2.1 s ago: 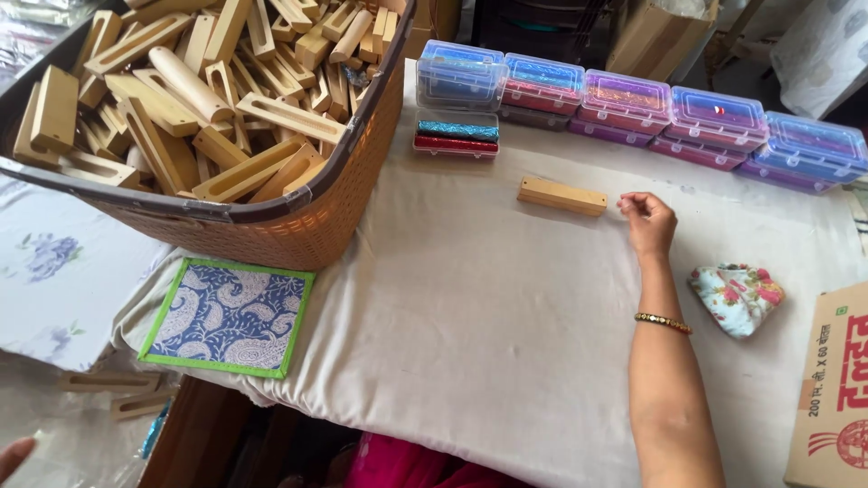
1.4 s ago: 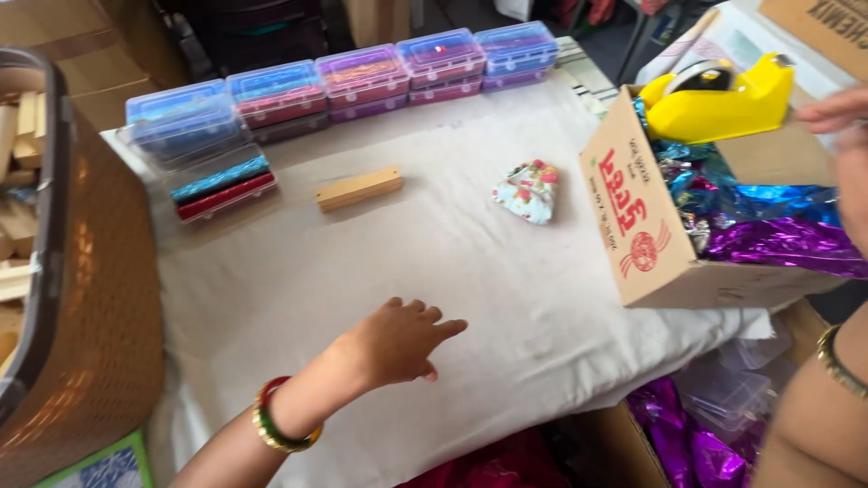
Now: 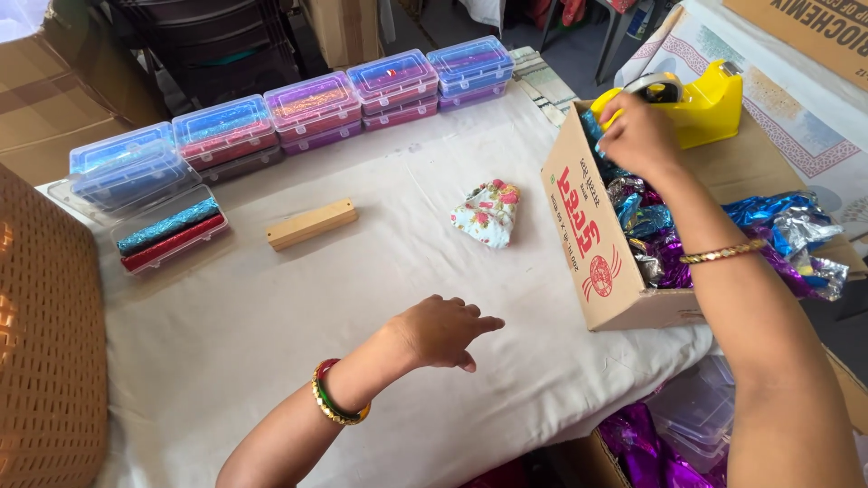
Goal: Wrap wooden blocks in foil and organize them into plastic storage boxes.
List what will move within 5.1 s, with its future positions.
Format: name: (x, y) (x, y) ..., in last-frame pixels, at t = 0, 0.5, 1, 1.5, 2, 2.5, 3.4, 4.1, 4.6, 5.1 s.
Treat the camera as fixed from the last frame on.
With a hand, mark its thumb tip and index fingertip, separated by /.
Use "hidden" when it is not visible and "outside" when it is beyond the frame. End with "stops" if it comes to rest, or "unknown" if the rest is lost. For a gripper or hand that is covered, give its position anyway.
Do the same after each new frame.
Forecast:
small blue and silver foil sheet: (595, 133) (623, 102) (499, 195) (361, 266) (341, 321) (345, 316) (325, 302) (340, 314) (347, 305) (342, 304)
left hand: (469, 371)/(500, 323) (555, 214)/(570, 170) (499, 198)/(495, 190) (346, 265)/(340, 246) (307, 293)/(290, 272) (296, 301)/(284, 274) (339, 330)/(338, 321) (322, 363)/(298, 291) (352, 312)/(334, 272) (362, 316)/(368, 288)
right hand: (606, 143)/(607, 122) (684, 85)/(699, 67) (526, 191)/(540, 124) (396, 267)/(390, 253) (364, 295)/(354, 298) (367, 292)/(351, 302) (348, 350)/(334, 310) (360, 364)/(339, 278) (367, 358)/(350, 277) (370, 361)/(349, 277)

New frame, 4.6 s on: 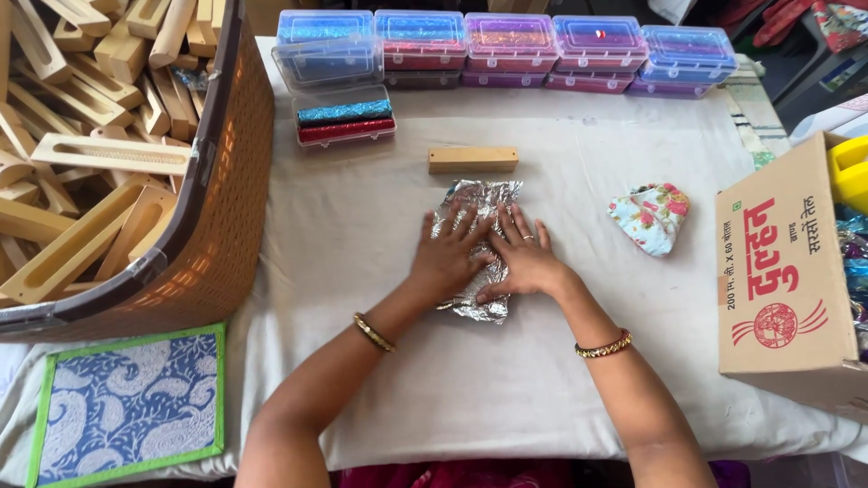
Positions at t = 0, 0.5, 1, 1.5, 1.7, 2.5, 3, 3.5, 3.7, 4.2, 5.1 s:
wooden block: (473, 160) (473, 160) (473, 160) (468, 164) (486, 146) (462, 277) (466, 274) (473, 272) (473, 272) (472, 272) (532, 211)
small blue and silver foil sheet: (479, 251) (473, 249) (476, 261) (475, 260) (480, 262) (475, 254) (474, 252) (473, 251) (473, 251) (474, 243) (462, 245)
left hand: (493, 258)/(487, 216) (495, 266)/(508, 242) (476, 317)/(489, 239) (474, 324)/(494, 244) (475, 322)/(494, 244) (435, 316)/(454, 219) (424, 310)/(458, 233) (433, 286)/(444, 261) (433, 286)/(445, 261) (437, 272)/(445, 254) (447, 241)/(447, 226)
right hand: (481, 307)/(485, 226) (488, 310)/(488, 226) (505, 249)/(500, 206) (496, 174)/(476, 151) (507, 172)/(496, 148) (478, 295)/(481, 265) (487, 294)/(483, 262) (512, 288)/(506, 260) (513, 288)/(506, 260) (498, 287)/(486, 256) (552, 233)/(554, 198)

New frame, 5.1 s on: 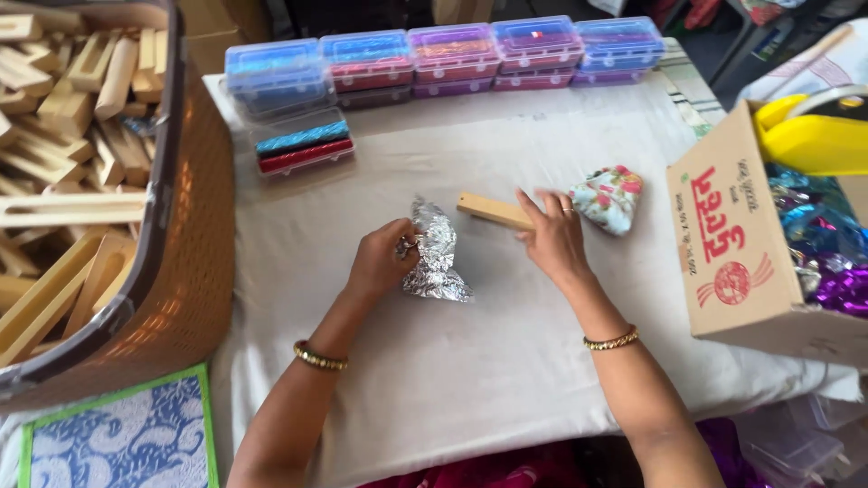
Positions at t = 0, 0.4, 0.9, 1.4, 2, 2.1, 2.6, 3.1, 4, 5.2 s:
small blue and silver foil sheet: (433, 255) (515, 253) outside (848, 173) outside outside hidden hidden hidden hidden
large blue and silver foil sheet: hidden hidden hidden (798, 174) (867, 161) (862, 164) (731, 125) (534, 189) (435, 248) (391, 262)
left hand: (417, 253)/(416, 238) (468, 262)/(454, 212) (491, 274)/(494, 264) (558, 261)/(569, 247) (764, 195)/(790, 161) (811, 185)/(840, 97) (668, 124)/(677, 102) (498, 177)/(502, 160) (416, 234)/(422, 233) (343, 275)/(328, 211)
right hand: (521, 232)/(518, 197) (533, 261)/(514, 242) (867, 163)/outside (859, 183)/(845, 163) outside outside (818, 165)/(853, 150) (738, 243)/(727, 235) (462, 263)/(454, 232) (436, 267)/(419, 235)

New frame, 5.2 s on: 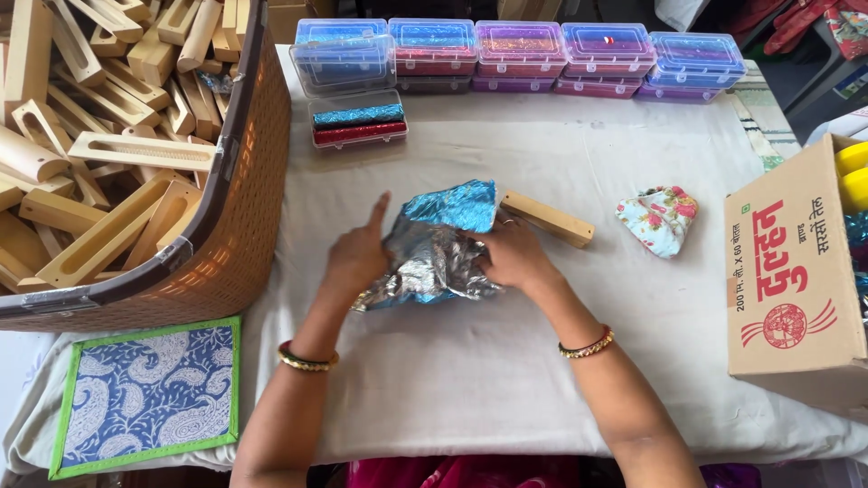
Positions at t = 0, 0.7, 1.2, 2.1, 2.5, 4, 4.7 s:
wooden block: (547, 218) (547, 218) (547, 218) (551, 206) (632, 205) (646, 214) (646, 214)
large blue and silver foil sheet: (434, 248) (420, 251) (430, 249) (414, 240) (412, 243) (450, 263) (446, 262)
floral cloth pouch: (658, 220) (658, 220) (658, 220) (658, 220) (682, 210) (689, 221) (689, 221)
left hand: (387, 255)/(381, 190) (444, 297)/(442, 234) (442, 301)/(435, 237) (455, 279)/(452, 235) (456, 289)/(459, 238) (482, 156)/(472, 157) (470, 152)/(466, 152)
right hand: (479, 259)/(467, 225) (465, 257)/(457, 245) (434, 276)/(441, 231) (566, 230)/(564, 197) (636, 231)/(654, 199) (456, 272)/(456, 243) (446, 283)/(454, 240)

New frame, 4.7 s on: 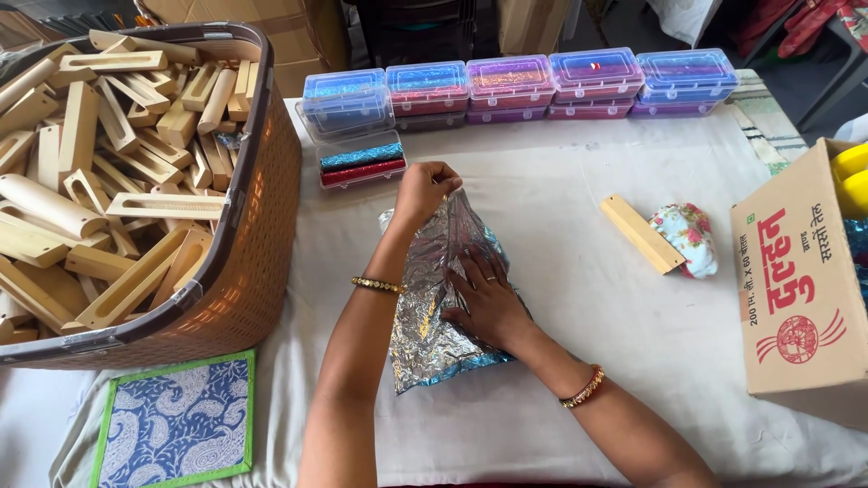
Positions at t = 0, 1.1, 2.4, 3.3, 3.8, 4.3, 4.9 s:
large blue and silver foil sheet: (445, 291) (443, 288) (438, 279) (438, 287) (439, 297) (452, 311) (447, 314)
left hand: (459, 184)/(456, 184) (406, 125)/(411, 140) (468, 258)/(489, 248) (483, 256)/(497, 243) (461, 229)/(462, 230) (492, 252)/(490, 245) (497, 281)/(511, 275)
right hand: (442, 313)/(449, 270) (444, 309)/(444, 275) (512, 272)/(510, 244) (503, 264)/(507, 244) (506, 264)/(499, 247) (502, 251)/(502, 239) (507, 252)/(506, 257)

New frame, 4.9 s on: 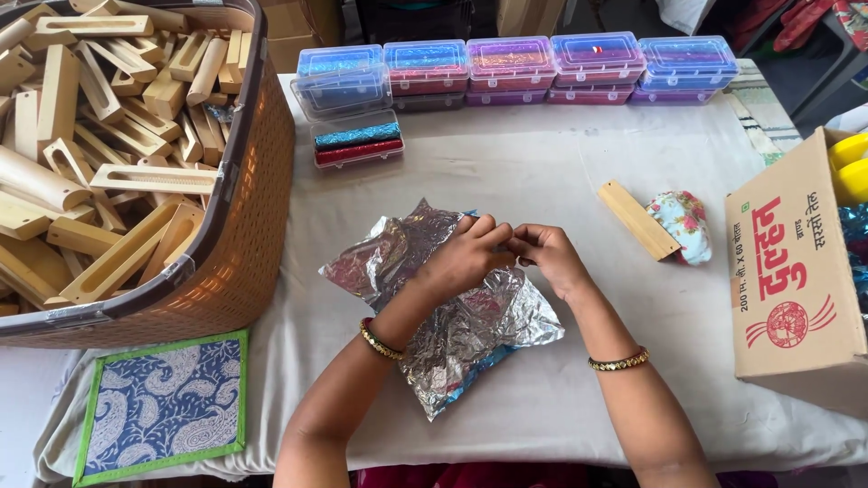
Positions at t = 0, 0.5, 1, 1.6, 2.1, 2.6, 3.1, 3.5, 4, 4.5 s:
large blue and silver foil sheet: (448, 301) (444, 309) (441, 309) (427, 310) (438, 304) stops
left hand: (499, 269)/(514, 263) (502, 274)/(503, 271) (485, 263)/(490, 257) (483, 277)/(491, 253) (485, 297)/(495, 246) (489, 286)/(494, 249) (465, 240)/(480, 216) (490, 245)/(494, 242) (485, 246)/(489, 251) (491, 252)/(490, 255)
right hand: (510, 240)/(508, 245) (518, 228)/(517, 234) (494, 241)/(498, 241) (457, 289)/(451, 276) (503, 240)/(500, 238) (484, 248)/(477, 241) (488, 257)/(481, 239) (493, 242)/(499, 243) (491, 249)/(491, 244) (493, 252)/(503, 252)

